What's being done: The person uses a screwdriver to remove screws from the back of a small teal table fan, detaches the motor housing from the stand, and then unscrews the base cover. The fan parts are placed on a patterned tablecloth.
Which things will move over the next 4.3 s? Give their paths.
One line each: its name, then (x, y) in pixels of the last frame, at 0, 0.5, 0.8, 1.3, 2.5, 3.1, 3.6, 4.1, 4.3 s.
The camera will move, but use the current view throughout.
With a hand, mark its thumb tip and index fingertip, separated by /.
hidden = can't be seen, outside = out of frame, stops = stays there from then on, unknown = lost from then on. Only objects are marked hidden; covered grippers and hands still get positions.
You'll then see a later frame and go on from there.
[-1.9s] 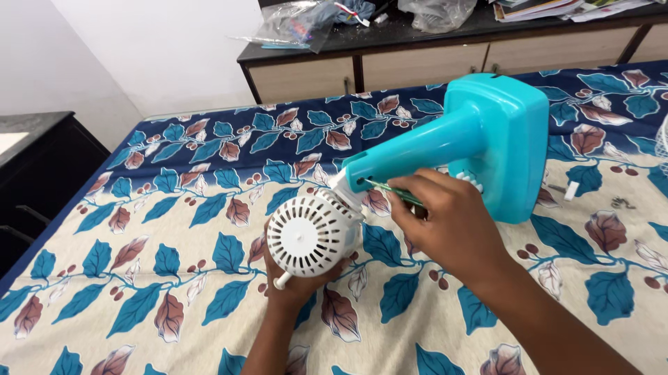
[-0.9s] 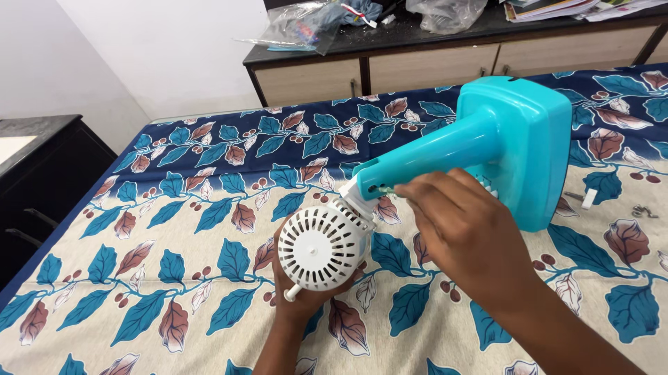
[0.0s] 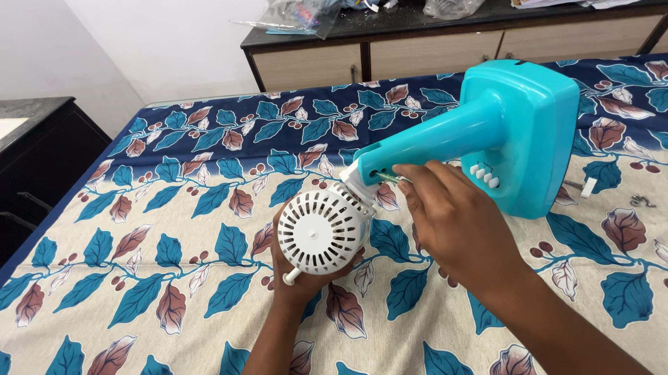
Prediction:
white fan motor housing: (323, 229) (336, 236) (340, 238) (352, 250) (367, 247) stops
teal fan stand with black base cover: (493, 132) (498, 130) (504, 130) (530, 136) (561, 180) (571, 194) (575, 193) stops
green-handled screwdriver: (395, 179) (380, 271) (384, 302) (416, 307) (463, 180) (446, 159) stops
left hand: (359, 259)/(305, 200) (356, 254)/(313, 200) (358, 257)/(317, 201) (353, 250)/(326, 211) (361, 257)/(376, 239) (366, 262)/(378, 247) stops
right hand: (403, 195)/(398, 167) (419, 250)/(408, 242) (398, 332)/(383, 294) (423, 319)/(398, 300) (451, 189)/(445, 174) (444, 144)/(443, 152) (440, 145)/(442, 157) (446, 142)/(442, 152) (445, 142)/(443, 151)

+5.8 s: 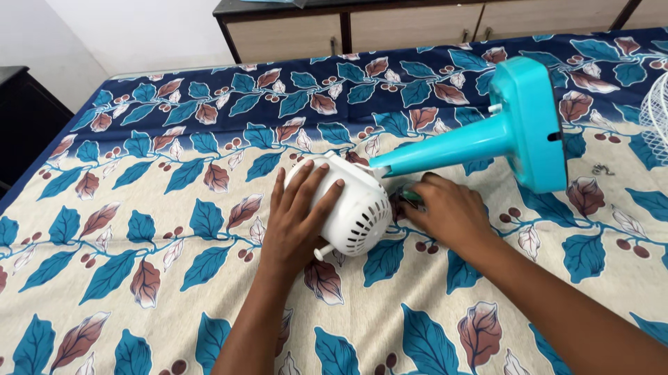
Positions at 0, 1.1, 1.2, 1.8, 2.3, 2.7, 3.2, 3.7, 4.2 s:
white fan motor housing: (341, 206) (331, 205) (331, 205) (324, 197) (294, 188) (297, 188) (274, 187) (269, 186) (282, 183)
teal fan stand with black base cover: (506, 132) (487, 133) (488, 133) (462, 82) (455, 77) (480, 83) (482, 137) (492, 141) (508, 146)
green-handled screwdriver: (410, 195) (623, 161) (628, 155) (513, 176) (380, 132) (399, 113) (416, 66) (418, 78) (464, 76)
long metal bolt: hidden (587, 173) (593, 177) (606, 186) stops
left hand: (338, 231)/(341, 181) (328, 237)/(329, 180) (329, 239)/(328, 181) (339, 227)/(297, 168) (326, 220)/(268, 166) (330, 223)/(288, 183) (306, 213)/(287, 196) (291, 205)/(262, 188) (301, 209)/(282, 191)
right hand: (403, 209)/(410, 197) (601, 166)/(604, 159) (599, 158)/(598, 154) (487, 176)/(472, 150) (391, 132)/(366, 103) (405, 143)/(380, 91) (410, 112)/(418, 57) (403, 130)/(398, 71) (430, 127)/(434, 62)

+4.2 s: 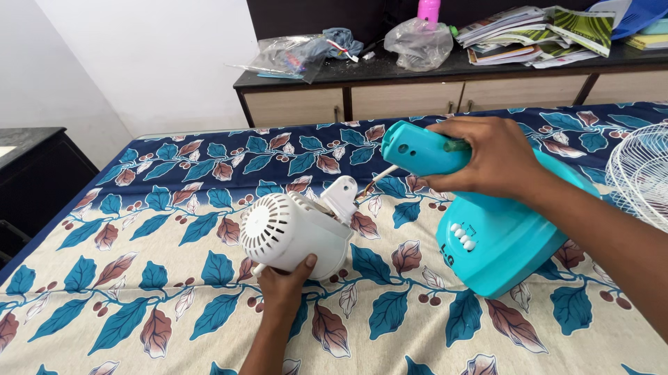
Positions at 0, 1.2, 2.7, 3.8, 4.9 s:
white fan motor housing: (295, 233) (286, 233) (273, 229) (281, 221) (295, 218)
teal fan stand with black base cover: (496, 203) (423, 218) (451, 204) (431, 225) (444, 239)
green-handled screwdriver: (454, 146) (412, 151) (440, 150) (496, 200) (504, 207)
left hand: (313, 257)/(295, 240) (250, 240)/(277, 223) (249, 235)/(265, 225) (281, 212)/(261, 222) (367, 286)/(363, 266)
right hand: (429, 186)/(429, 134) (381, 177)/(401, 134) (430, 193)/(448, 166) (489, 167)/(476, 184) (491, 195)/(489, 202)

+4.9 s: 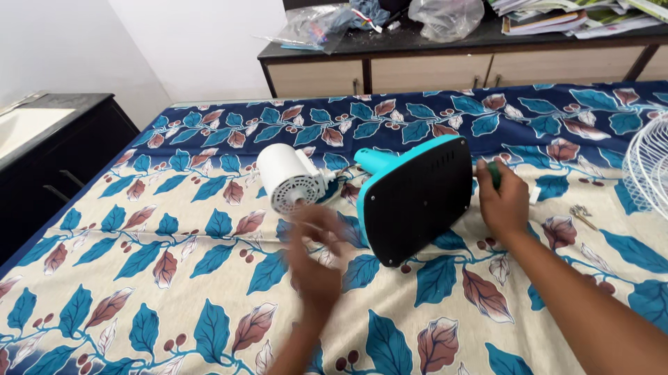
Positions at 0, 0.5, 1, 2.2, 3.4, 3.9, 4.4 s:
teal fan stand with black base cover: (414, 198) (414, 198) (414, 198) (393, 187) (354, 151) (361, 150) (372, 147)
green-handled screwdriver: (493, 173) (496, 177) (486, 179) (512, 192) (425, 226) (422, 221) (423, 221)
left hand: (335, 233)/(330, 213) (590, 292)/(569, 280) (582, 273)/(548, 265) (371, 196)/(350, 179) (371, 194)/(358, 185) (375, 194)/(361, 186) (381, 195)/(371, 185)
right hand: (478, 160)/(480, 168) (484, 172)/(497, 177) (477, 176)/(492, 183) (494, 193)/(486, 195) (414, 225)/(413, 215) stops

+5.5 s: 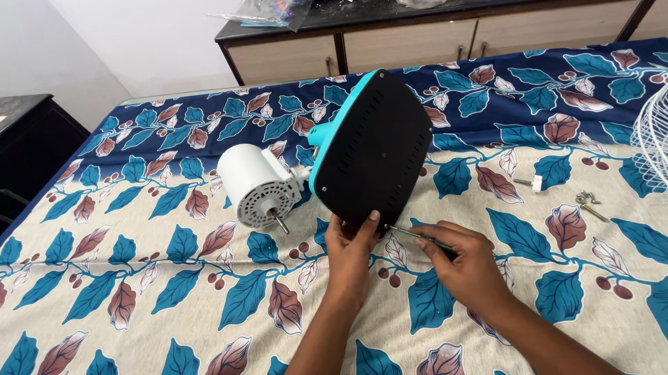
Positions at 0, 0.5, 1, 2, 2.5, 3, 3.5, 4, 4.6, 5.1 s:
teal fan stand with black base cover: (373, 150) (378, 152) (382, 154) (387, 155) (393, 157) (394, 159) (390, 159) (388, 157) stops
green-handled screwdriver: (426, 240) (412, 235) (415, 236) (412, 235) (414, 236) (405, 235) (410, 238) (416, 242) (418, 241) (416, 233)
right hand: (418, 245)/(411, 232) (433, 246)/(413, 231) (420, 243)/(413, 234) (422, 247)/(412, 233) (430, 246)/(415, 231) (432, 250)/(409, 230) (418, 248)/(412, 234) (416, 247)/(411, 236) (414, 246)/(408, 231) (428, 242)/(410, 228)

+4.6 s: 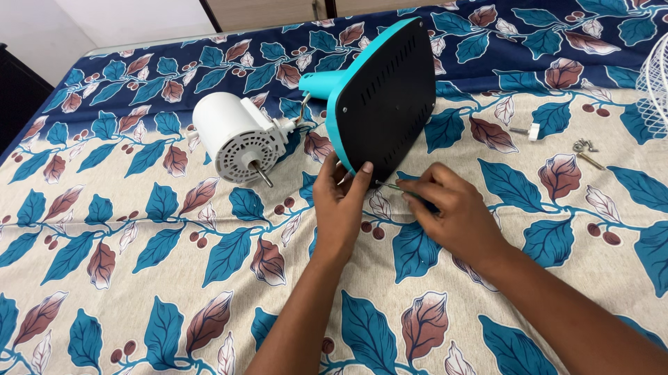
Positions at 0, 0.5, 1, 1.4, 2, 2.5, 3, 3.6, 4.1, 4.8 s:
right hand: (407, 200)/(400, 185) (422, 196)/(403, 181) (410, 193)/(406, 184) (410, 196)/(408, 181) stops

